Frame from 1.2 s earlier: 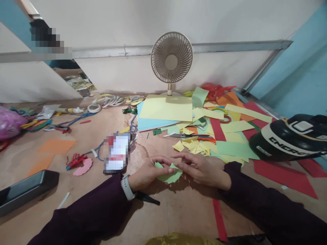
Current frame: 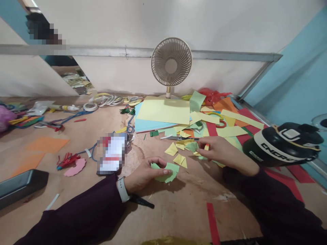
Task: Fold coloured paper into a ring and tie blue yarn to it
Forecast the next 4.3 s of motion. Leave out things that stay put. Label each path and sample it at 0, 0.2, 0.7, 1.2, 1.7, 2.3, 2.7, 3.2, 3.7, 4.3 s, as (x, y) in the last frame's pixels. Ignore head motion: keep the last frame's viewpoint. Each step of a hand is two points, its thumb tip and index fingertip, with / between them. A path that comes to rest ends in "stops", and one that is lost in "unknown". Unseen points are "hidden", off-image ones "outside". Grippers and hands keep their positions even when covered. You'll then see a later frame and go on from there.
green folded paper ring section: (168, 174) (167, 176) (166, 172) (162, 169) (160, 168) stops
green folded paper triangle: (192, 146) (178, 160) (173, 164) (175, 162) (174, 164) stops
left hand: (171, 172)/(167, 168) (172, 174)/(169, 172) (170, 172)/(170, 168) (172, 173)/(174, 169) (169, 170)/(173, 165) (168, 171)/(172, 165) (169, 171)/(172, 165) (169, 168)/(170, 164) (169, 167)/(169, 165) (169, 169)/(171, 167)
right hand: (198, 149)/(203, 153) (186, 163)/(190, 166) (178, 158)/(174, 161) (174, 166)/(173, 161) (181, 164)/(178, 163) (180, 167)/(177, 164) (180, 168)/(176, 166) (181, 169)/(175, 168) (181, 172)/(174, 170) (180, 166)/(177, 164)

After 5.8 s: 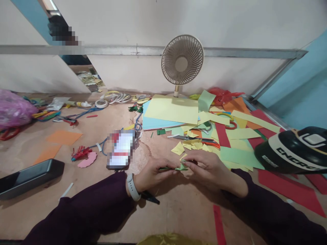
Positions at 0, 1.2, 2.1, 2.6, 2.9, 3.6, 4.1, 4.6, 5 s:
green folded paper ring section: (170, 169) (172, 172) (173, 165) (173, 166) (180, 168) (169, 158) (166, 150) (168, 140) (171, 145)
left hand: (177, 173)/(181, 169) (177, 169)/(175, 158) (170, 152)/(174, 153) (175, 161)/(174, 150) (182, 188)/(181, 152) (177, 162)/(179, 158) (174, 154)/(177, 149) (171, 141)/(177, 140) (174, 146)/(180, 144)
right hand: (186, 163)/(183, 162) (179, 163)/(172, 166) (180, 159)/(177, 159) (178, 163)/(175, 162) (180, 160)/(178, 159) (177, 173)/(176, 146) (195, 138)/(191, 138) (181, 155)/(177, 153) (183, 152)/(177, 152)

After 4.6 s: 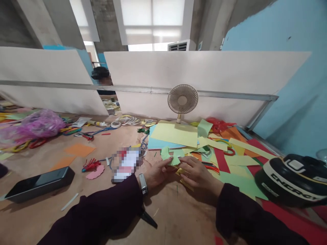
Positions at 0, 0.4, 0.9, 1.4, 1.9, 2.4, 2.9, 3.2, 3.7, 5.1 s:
green folded paper ring section: (170, 157) (173, 162) (172, 161) (169, 157) (171, 160) (169, 159) (170, 141) stops
green folded paper triangle: (179, 154) (178, 154) (177, 154) (177, 155) (179, 159) (178, 158) (177, 145) (177, 147) stops
left hand: (173, 158)/(178, 158) (175, 163)/(181, 162) (175, 162)/(179, 160) (172, 159)/(176, 157) (175, 164)/(177, 160) (175, 163)/(176, 160) (176, 147)/(174, 146) (173, 147)/(173, 146) (172, 149)/(173, 147) (174, 145)/(173, 148)
right hand: (182, 173)/(178, 171) (183, 169)/(178, 169) (184, 172)/(178, 163) (187, 161)/(185, 161) (183, 161)/(180, 160) (184, 163)/(181, 159) (182, 148)/(181, 146) (183, 149)/(182, 146) (181, 150)/(180, 148) (181, 151)/(179, 149)

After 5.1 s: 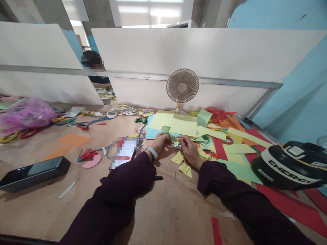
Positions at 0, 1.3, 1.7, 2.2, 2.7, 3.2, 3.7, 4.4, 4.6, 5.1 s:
green folded paper ring section: (168, 132) (168, 134) (169, 136) (170, 137) (166, 133) (169, 135) (169, 137) (166, 139) stops
yellow folded paper triangle: hidden hidden hidden hidden (178, 149) (180, 141) (180, 141) (181, 137) (179, 139) (178, 141)
left hand: (173, 134)/(172, 138) (173, 131)/(172, 137) (175, 134)/(174, 139) (176, 136)/(174, 139) (172, 133)/(171, 134) (175, 136)/(176, 136) (176, 137)/(179, 136) (173, 141)/(175, 139) stops
right hand: (180, 140)/(177, 138) (181, 139)/(178, 141) (178, 141)/(177, 144) (179, 140)/(178, 143) (176, 150)/(180, 150) (182, 140)/(183, 142) (181, 143)/(178, 140) (183, 136)/(181, 136) (182, 138)/(181, 140) (182, 141)/(181, 142)

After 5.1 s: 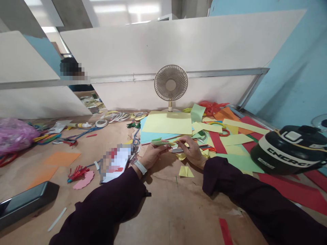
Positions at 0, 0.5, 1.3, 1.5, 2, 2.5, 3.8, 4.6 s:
yellow folded paper triangle: (181, 157) (181, 157) (181, 157) (181, 157) (181, 157) hidden hidden (180, 146)
right hand: (178, 143)/(177, 143) (178, 143)/(177, 144) (178, 145)/(176, 145) (178, 145)/(176, 145) (177, 144)/(175, 144) (176, 144)/(174, 144) (171, 149)/(169, 137) (178, 147)/(180, 148)

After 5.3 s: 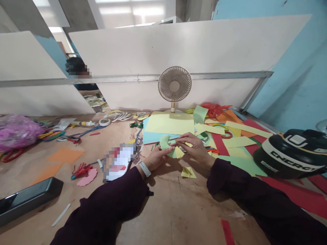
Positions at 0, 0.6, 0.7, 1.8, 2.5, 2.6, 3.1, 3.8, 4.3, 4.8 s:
yellow folded paper triangle: (180, 148) (179, 148) (178, 147) (179, 139) (177, 142) stops
right hand: (179, 143)/(175, 143) (177, 144)/(178, 143) (177, 144)/(177, 146) (183, 139)/(183, 140) (181, 142)/(180, 142) stops

